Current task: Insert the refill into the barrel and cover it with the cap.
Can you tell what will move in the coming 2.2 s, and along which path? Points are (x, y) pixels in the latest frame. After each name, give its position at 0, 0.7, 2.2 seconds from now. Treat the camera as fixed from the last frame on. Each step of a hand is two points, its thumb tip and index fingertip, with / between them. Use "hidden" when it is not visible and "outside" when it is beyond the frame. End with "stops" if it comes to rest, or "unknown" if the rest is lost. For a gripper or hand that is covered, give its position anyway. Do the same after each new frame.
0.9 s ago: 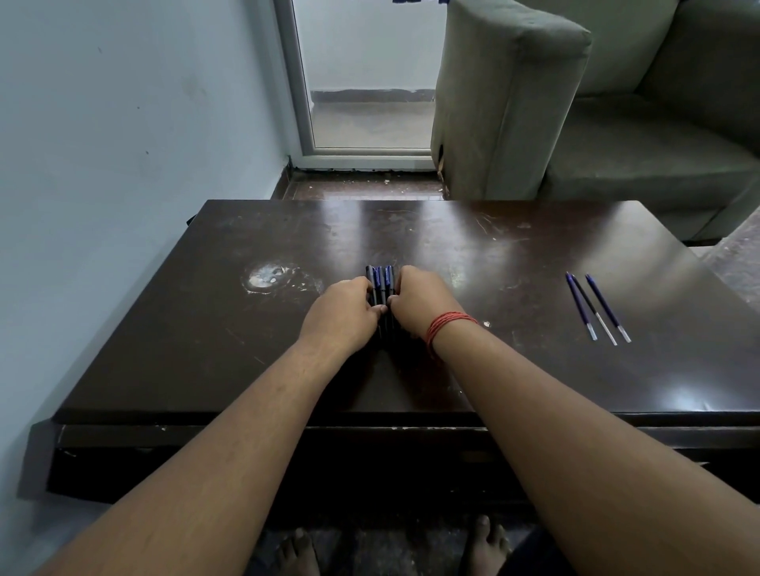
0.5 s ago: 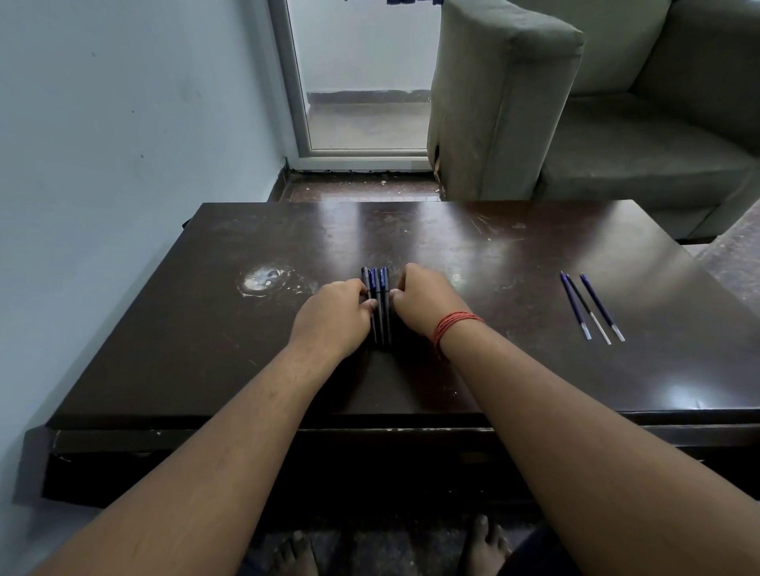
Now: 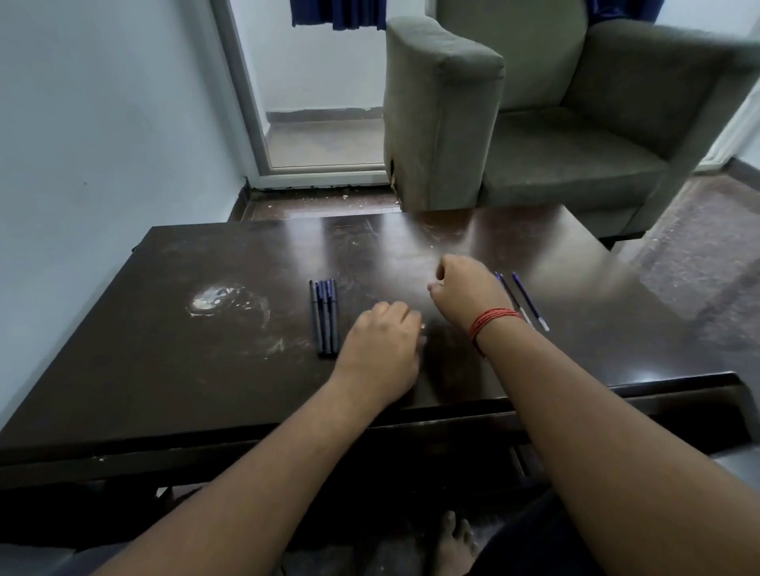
bunch of blue pen refills: (521, 299) (513, 299) (441, 303)
left hand: (420, 339)/(413, 329) (508, 330)/(507, 308) (445, 337)/(438, 320)
right hand: (431, 282)/(440, 276) (516, 302)/(524, 301) (451, 305)/(449, 304)

